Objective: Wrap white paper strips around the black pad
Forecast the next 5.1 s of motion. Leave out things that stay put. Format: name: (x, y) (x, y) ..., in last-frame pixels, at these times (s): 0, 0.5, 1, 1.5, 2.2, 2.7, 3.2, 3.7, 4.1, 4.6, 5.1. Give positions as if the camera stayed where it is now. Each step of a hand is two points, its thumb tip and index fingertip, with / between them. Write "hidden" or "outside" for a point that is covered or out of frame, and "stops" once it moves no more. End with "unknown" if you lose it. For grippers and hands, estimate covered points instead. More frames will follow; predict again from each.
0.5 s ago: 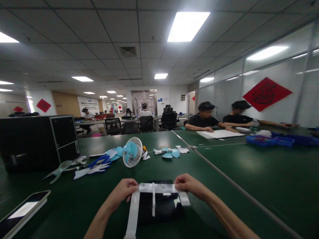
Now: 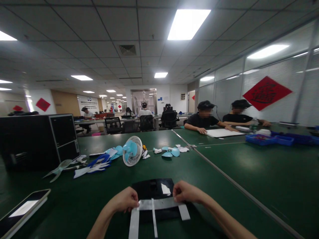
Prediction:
left hand: (140, 205)/(137, 207) (139, 204)/(139, 206) (141, 204)/(148, 203) (145, 204)/(154, 205) (145, 203)/(153, 204) (145, 203)/(153, 204) (145, 204)/(154, 206) (139, 204)/(147, 206) (137, 206)/(143, 206) (134, 208)/(140, 206) (124, 182)/(124, 182)
right hand: (177, 200)/(175, 199) (176, 200)/(174, 198) (176, 200)/(174, 197) (167, 210)/(158, 212) (162, 230)/(150, 222) (165, 234)/(152, 230) (157, 233)/(149, 213) (163, 210)/(159, 212) (170, 202)/(171, 209) (174, 194)/(175, 200) (166, 187)/(162, 181)

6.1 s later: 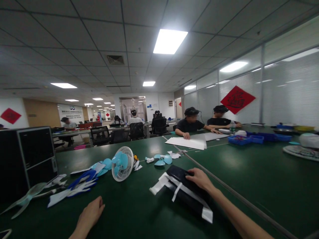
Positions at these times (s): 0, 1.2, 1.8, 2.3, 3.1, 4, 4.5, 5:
glossy black pad: (186, 191) (208, 189) (208, 189) (208, 189) (208, 189) (212, 185) (192, 177) (154, 217)
joined white paper strips: (180, 188) (200, 185) (201, 184) (190, 157) (181, 171) stops
left hand: (103, 204)/(102, 209) (102, 204)/(102, 209) (103, 204)/(103, 208) (102, 204)/(102, 208) (103, 205)/(102, 208) (103, 205)/(102, 208) (103, 204)/(102, 207) (115, 198)/(114, 201)
right hand: (187, 176)/(187, 174) (218, 198)/(221, 199) (220, 196)/(217, 195) (205, 170)/(204, 167) (186, 172)/(185, 171) (218, 174)/(217, 177) (197, 167)/(196, 166) (157, 202)/(154, 200)

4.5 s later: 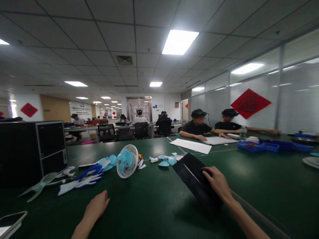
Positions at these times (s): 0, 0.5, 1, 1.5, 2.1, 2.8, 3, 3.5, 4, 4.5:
glossy black pad: (198, 181) (157, 217) (154, 218) (157, 216) (155, 210) stops
joined white paper strips: (186, 173) (186, 173) (186, 173) (186, 172) (186, 170) (176, 159) (158, 170) (151, 185) (156, 215) (156, 216)
left hand: (108, 199)/(107, 202) (119, 194)/(118, 196) (142, 217)/(140, 196) (141, 215)/(138, 195) (141, 210)/(138, 193) (133, 190)/(132, 182) (123, 178)/(126, 176) (135, 186)/(136, 192) (138, 223)/(135, 224) (134, 224)/(134, 225)
right hand: (204, 171)/(202, 170) (160, 203)/(158, 201) (176, 181)/(175, 177) (186, 179)/(187, 179) (191, 177)/(190, 179) (186, 166)/(185, 168) (178, 175)/(177, 178) (170, 184)/(170, 189) (179, 211)/(178, 211) (177, 212)/(174, 209)

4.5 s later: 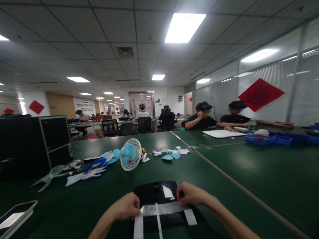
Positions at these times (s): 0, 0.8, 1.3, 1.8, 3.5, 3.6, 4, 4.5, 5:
left hand: (138, 215)/(138, 216) (143, 212)/(154, 210) (145, 213)/(159, 213) (146, 213)/(158, 215) (146, 211)/(158, 215) (147, 212)/(158, 215) (146, 212)/(158, 217) (144, 210)/(150, 212) (140, 212)/(146, 213)
right hand: (182, 204)/(179, 202) (182, 206)/(179, 202) (169, 211)/(161, 214) (167, 223)/(161, 228) (164, 225)/(158, 222) unknown

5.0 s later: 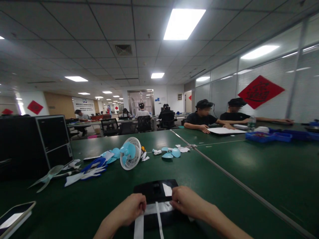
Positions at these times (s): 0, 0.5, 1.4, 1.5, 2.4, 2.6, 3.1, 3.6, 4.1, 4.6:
glossy black pad: (159, 202) (155, 206) (189, 191) (205, 189) (234, 199) stops
joined white paper strips: (159, 207) (158, 207) (183, 186) (198, 184) (221, 192) (221, 192) (221, 192) (211, 171) (191, 162) (190, 168)
left hand: (140, 212)/(146, 212) (125, 191)/(124, 193) (120, 193)/(120, 193) stops
right hand: (172, 203)/(176, 209) (167, 198)/(161, 190) (191, 174)/(191, 174) (206, 173)/(206, 174) (253, 209)/(257, 216) (256, 220)/(255, 221) (250, 218)/(246, 214) (237, 191)/(232, 189) (198, 165)/(195, 167) (215, 175)/(213, 173)

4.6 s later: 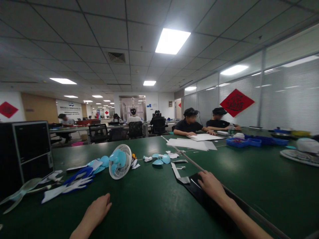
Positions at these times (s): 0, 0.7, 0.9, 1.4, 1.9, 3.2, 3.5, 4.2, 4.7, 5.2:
glossy black pad: (212, 198) (219, 198) (228, 195) (172, 214) (147, 216) (147, 214) stops
joined white paper strips: (178, 173) (178, 173) (178, 173) (178, 173) (178, 173) (186, 158) (170, 157) (145, 181) (144, 189) (147, 217)
left hand: (110, 204)/(110, 204) (110, 204)/(110, 204) (110, 204)/(111, 204) (113, 200)/(113, 202) (136, 210)/(134, 194) (136, 213)/(132, 194) (134, 206)/(130, 190) (123, 181)/(127, 185) (128, 190)/(129, 193) (129, 227)/(123, 232)
right hand: (200, 179)/(198, 177) (220, 181)/(221, 185) (231, 177)/(233, 181) (172, 197)/(171, 197) (159, 188)/(159, 183) (192, 165)/(191, 168) (179, 164)/(179, 168) (165, 183)/(166, 188) (163, 187)/(164, 189) (170, 206)/(169, 208)

